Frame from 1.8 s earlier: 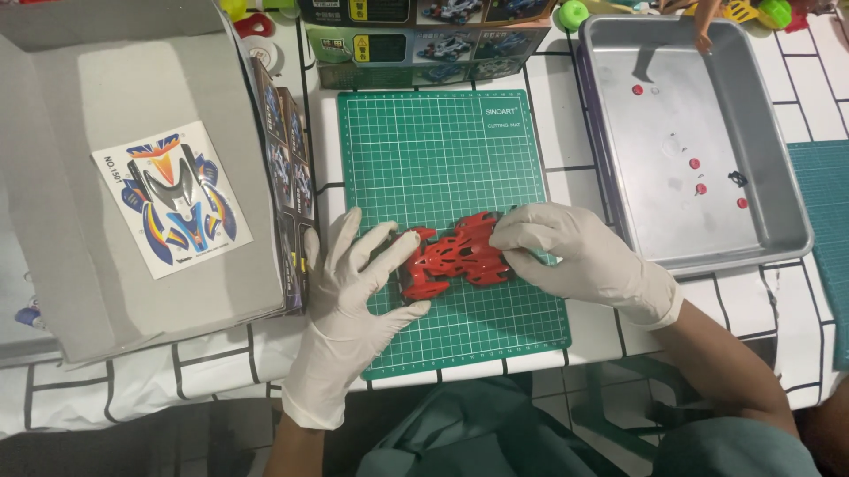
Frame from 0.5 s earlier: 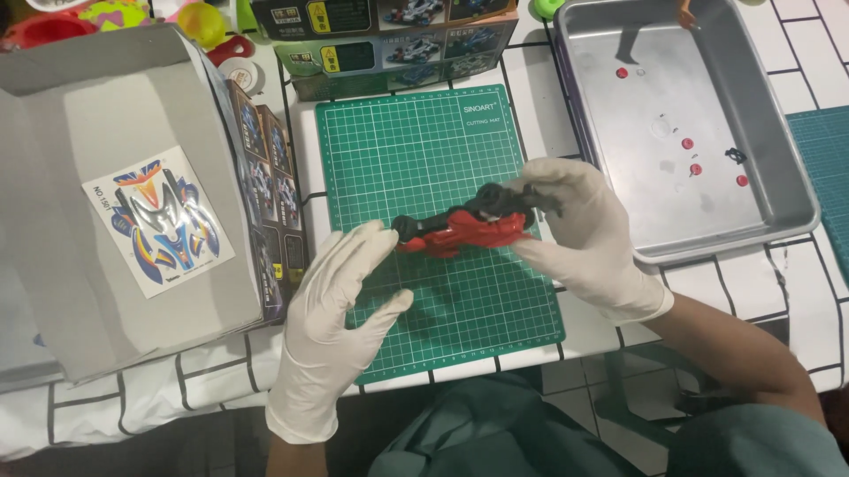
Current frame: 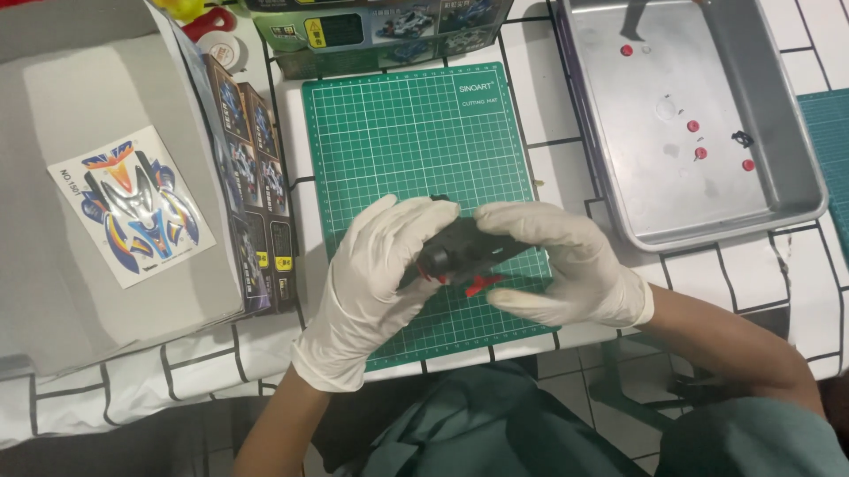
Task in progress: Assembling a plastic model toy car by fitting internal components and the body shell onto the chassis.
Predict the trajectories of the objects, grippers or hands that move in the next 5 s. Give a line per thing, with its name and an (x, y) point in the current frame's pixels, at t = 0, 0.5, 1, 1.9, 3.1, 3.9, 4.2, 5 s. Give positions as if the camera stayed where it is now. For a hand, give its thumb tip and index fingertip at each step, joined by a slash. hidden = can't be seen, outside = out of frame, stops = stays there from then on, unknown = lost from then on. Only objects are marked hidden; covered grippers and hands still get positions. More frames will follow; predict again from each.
red and black toy car: (464, 252) (469, 253) (470, 260) (427, 242) (399, 231) (410, 228) (401, 225) (402, 256)
small black plastic clip: (743, 138) (743, 138) (743, 138) (717, 99) hidden hidden hidden hidden
left hand: (443, 257)/(449, 209) (452, 269)/(464, 212) (471, 270)/(463, 215) (435, 241)/(422, 210) (395, 232)/(374, 200) (398, 233)/(390, 193) (381, 222)/(379, 190) (433, 255)/(395, 218)
right hand: (489, 288)/(497, 225) (487, 257)/(485, 221) (486, 261)/(485, 223) (735, 101)/(714, 82) (471, 218)/(440, 223) (442, 236)/(414, 226) (446, 256)/(410, 222) (444, 266)/(403, 199)

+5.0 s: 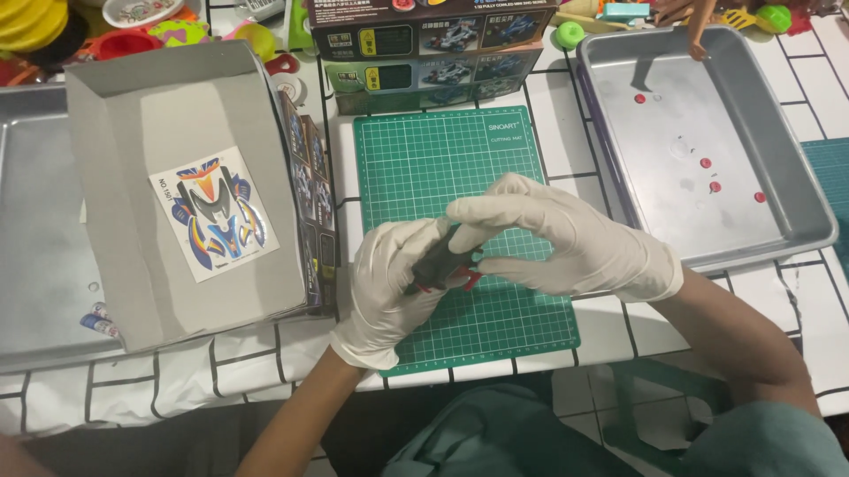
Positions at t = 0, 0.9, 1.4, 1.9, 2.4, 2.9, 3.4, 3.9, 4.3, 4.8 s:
red and black toy car: (444, 260) (452, 255) (468, 196) (465, 218) (468, 262) (463, 248) (449, 270) (451, 276) (452, 287) (457, 284)
small red roller: (759, 197) (759, 197) (759, 197) (759, 197) (759, 197) hidden hidden hidden hidden (513, 253)
left hand: (468, 263)/(439, 228) (467, 265)/(439, 214) (463, 246)/(389, 170) (461, 267)/(417, 182) (444, 322)/(420, 234) (454, 304)/(444, 223) (457, 322)/(449, 236) (469, 325)/(451, 239) (471, 334)/(458, 245) (482, 333)/(461, 243)
right hand: (481, 270)/(456, 206) (491, 289)/(470, 213) (498, 185)/(495, 139) (518, 171)/(520, 143) (793, 190)/(775, 195) (770, 200)/(758, 183) (786, 196)/(772, 185) (775, 186)/(769, 179) (668, 167)/(670, 157) (517, 257)/(496, 237)

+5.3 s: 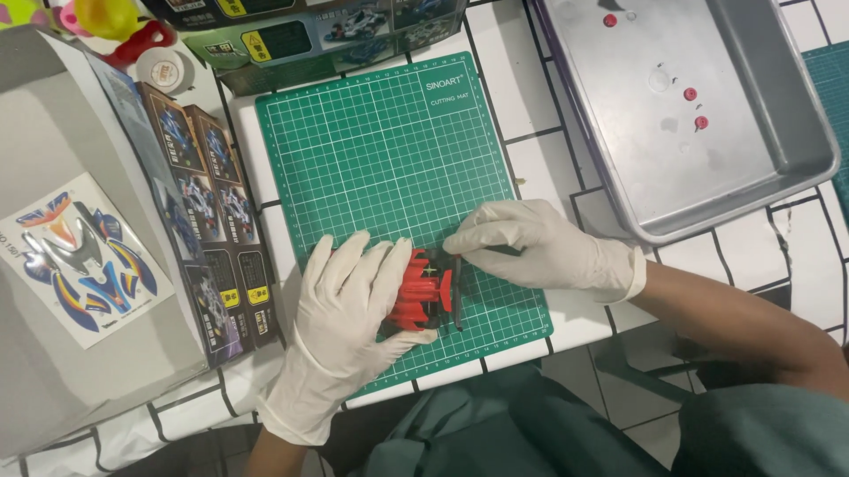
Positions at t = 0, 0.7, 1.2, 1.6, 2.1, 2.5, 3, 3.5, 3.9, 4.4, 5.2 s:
red and black toy car: (409, 290) (409, 291) (409, 288) (410, 287) (408, 290) (411, 294) (410, 294) (392, 279) (384, 261) (382, 260) (382, 268)
small red roller: (700, 122) (700, 122) (700, 122) (700, 122) (700, 122) hidden hidden hidden (457, 280) (451, 288) (447, 288)
left hand: (444, 336)/(402, 245) (444, 337)/(401, 245) (442, 337)/(401, 244) (443, 335)/(399, 244) (444, 335)/(401, 246) (441, 339)/(402, 250) (442, 337)/(400, 250) (430, 327)/(383, 241) (431, 304)/(371, 227) (424, 302)/(369, 226) (424, 307)/(368, 231)
right hand: (466, 253)/(450, 240) (464, 256)/(455, 240) (463, 268)/(460, 240) (470, 255)/(455, 222) (471, 254)/(452, 212) (706, 111)/(706, 87) (710, 114)/(705, 106) (746, 76)/(728, 67) (464, 287)/(451, 270) (449, 296)/(438, 282) (443, 299)/(445, 284)

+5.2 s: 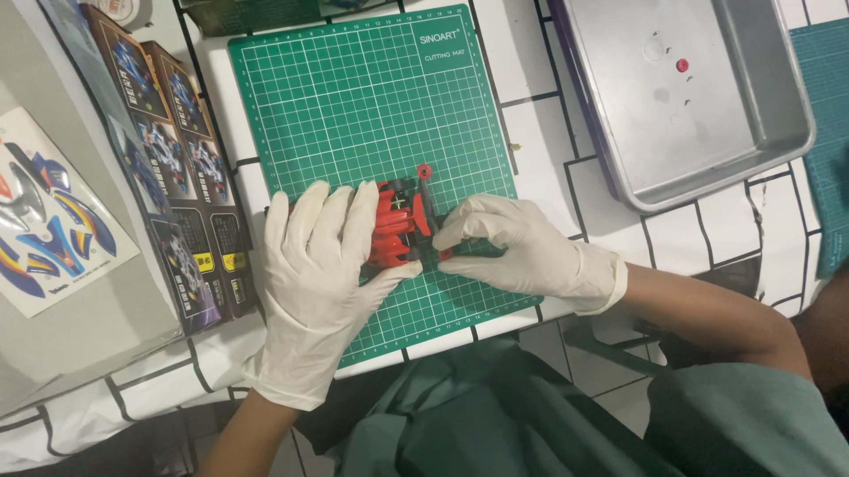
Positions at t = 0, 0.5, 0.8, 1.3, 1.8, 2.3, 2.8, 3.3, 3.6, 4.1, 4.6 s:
red and black toy car: (381, 229) (386, 226) (375, 220) (411, 210) (405, 228) (412, 210) (430, 203) (419, 211) stops
small red roller: (424, 171) (424, 171) (456, 190) (494, 250) (453, 280) (412, 308) hidden hidden hidden hidden hidden
small red roller: (444, 254) (445, 257) (448, 274) (429, 302) hidden hidden hidden (310, 210) stops
small red roller: (682, 65) (682, 65) (682, 65) (682, 65) (682, 65) (682, 65) (613, 120) (524, 192) (488, 227) stops
left hand: (426, 270)/(365, 191) (422, 270)/(369, 183) (415, 279)/(401, 194) (377, 261)/(440, 221) (436, 307)/(411, 215) (423, 254)/(414, 205) (398, 248)/(429, 207) (383, 258)/(425, 220) (378, 256)/(419, 215) stops
right hand: (439, 266)/(443, 249) (463, 256)/(460, 218) (509, 186)/(503, 157) (484, 205)/(454, 181) (488, 267)/(455, 249) (729, 52)/(715, 47) (701, 65)/(689, 55) (530, 192)/(522, 185) (491, 237)/(495, 225) (485, 235)/(491, 223) (487, 234)/(482, 221)

